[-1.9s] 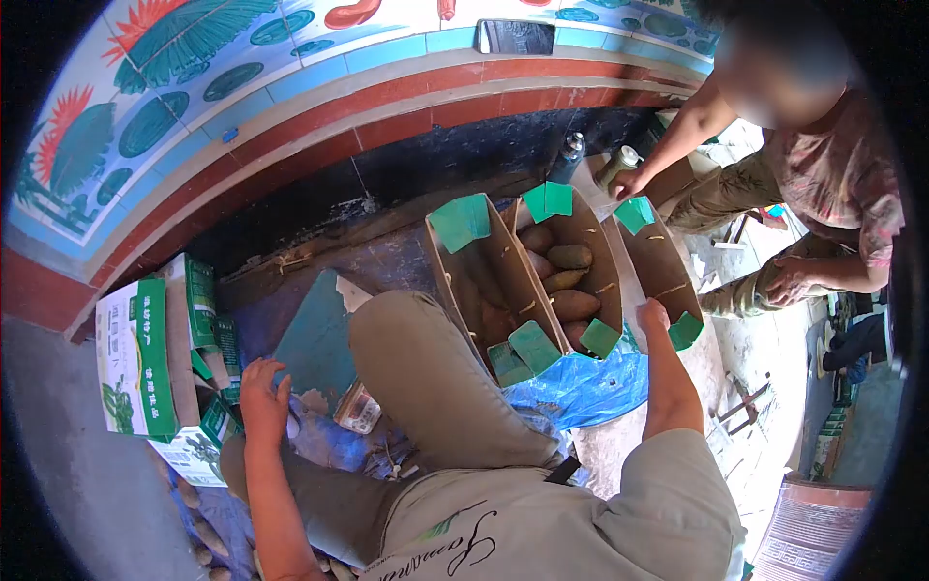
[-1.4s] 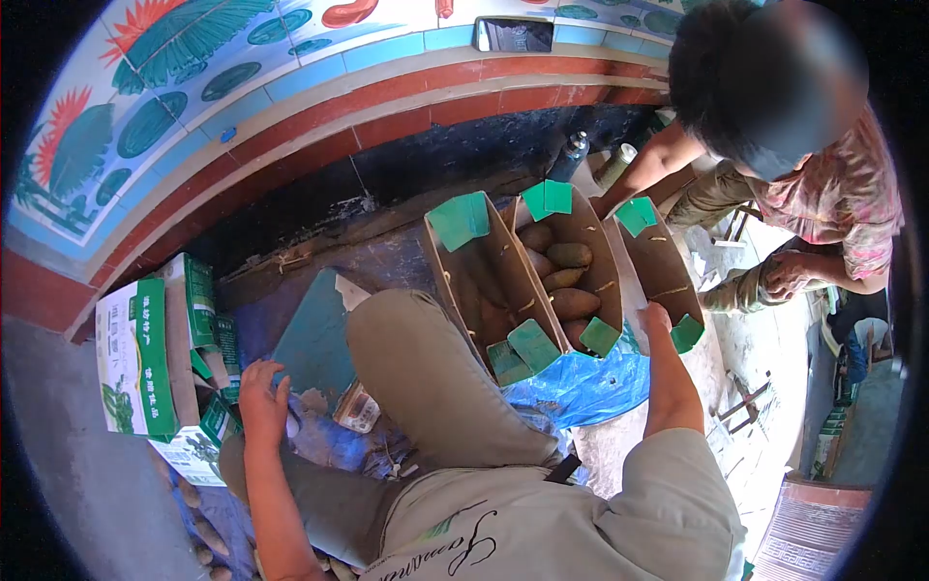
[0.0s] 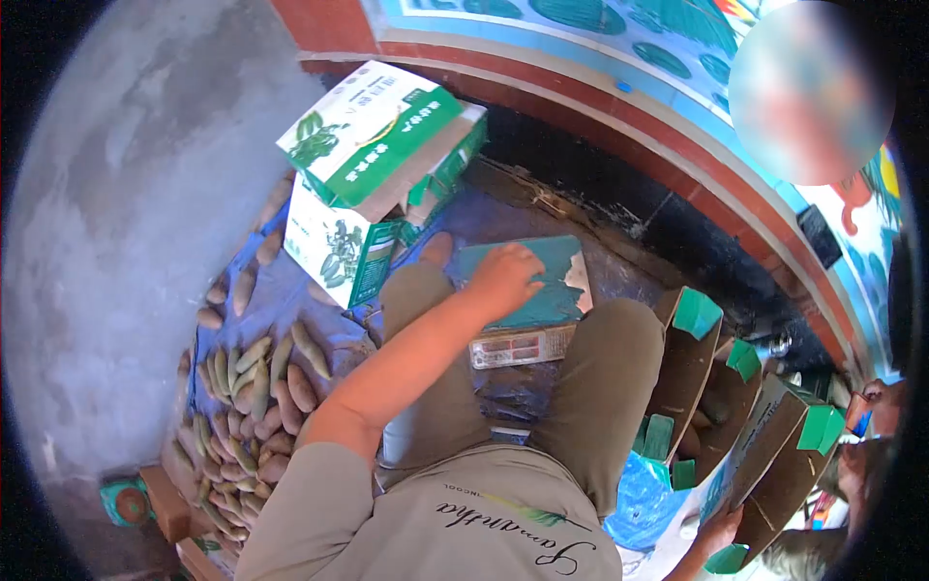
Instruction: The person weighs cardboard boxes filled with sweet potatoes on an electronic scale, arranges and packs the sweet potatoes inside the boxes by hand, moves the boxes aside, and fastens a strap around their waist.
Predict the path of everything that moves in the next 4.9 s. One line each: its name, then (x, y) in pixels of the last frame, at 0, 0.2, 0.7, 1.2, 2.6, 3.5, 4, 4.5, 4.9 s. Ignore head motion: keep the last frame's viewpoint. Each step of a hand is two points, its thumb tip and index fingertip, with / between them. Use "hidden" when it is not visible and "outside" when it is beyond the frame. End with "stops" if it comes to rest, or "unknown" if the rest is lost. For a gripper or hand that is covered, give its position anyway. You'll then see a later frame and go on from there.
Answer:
green and white cardboard box: (769, 472) (789, 416) (584, 156) (381, 92) (334, 95) stops
green and white cardboard box: (678, 375) (678, 375) (678, 375) (678, 375) (678, 375) (674, 373) (672, 377) (679, 389) (708, 466)
left hand: (537, 286)/(538, 272) (538, 286)/(538, 271) (579, 290)/(575, 237) (327, 130)/(338, 122) (373, 145)/(374, 140) (475, 208)/(475, 192) (487, 212)/(492, 204) (500, 209)/(503, 208) (502, 211)/(506, 210)
right hand: (729, 503)/(741, 503) (737, 481)/(751, 477) (603, 291)/(589, 250) (508, 333)/(483, 305) (633, 338)/(638, 320) (677, 411)/(701, 401) (682, 411)/(686, 415) (694, 424)/(697, 426) (702, 505)/(700, 511)

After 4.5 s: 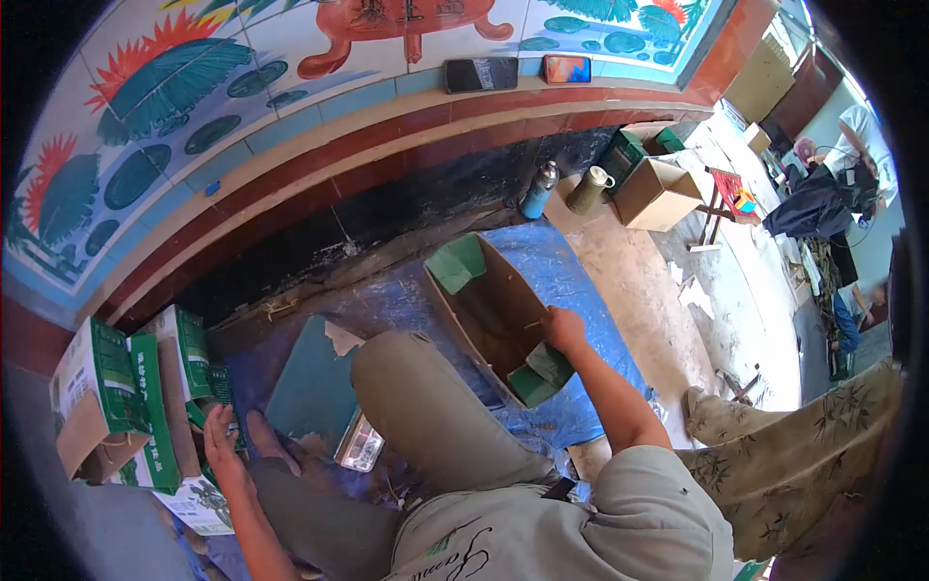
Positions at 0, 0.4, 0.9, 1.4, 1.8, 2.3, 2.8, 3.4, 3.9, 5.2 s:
green and white cardboard box: (498, 320) (599, 320) (617, 335) (622, 344) (622, 344) (622, 344) (622, 344) (622, 344) hidden hidden
left hand: (210, 420)/(218, 405) (213, 417)/(222, 403) (211, 428)/(218, 413) (210, 444)/(216, 426) (371, 557)/(371, 543) outside outside outside outside outside/(402, 565)
right hand: (543, 321)/(549, 317) (633, 344)/(639, 346) (634, 319)/(645, 304) (466, 461)/(458, 453) (457, 551)/(450, 545) outside outside outside outside (439, 552)/(446, 556)

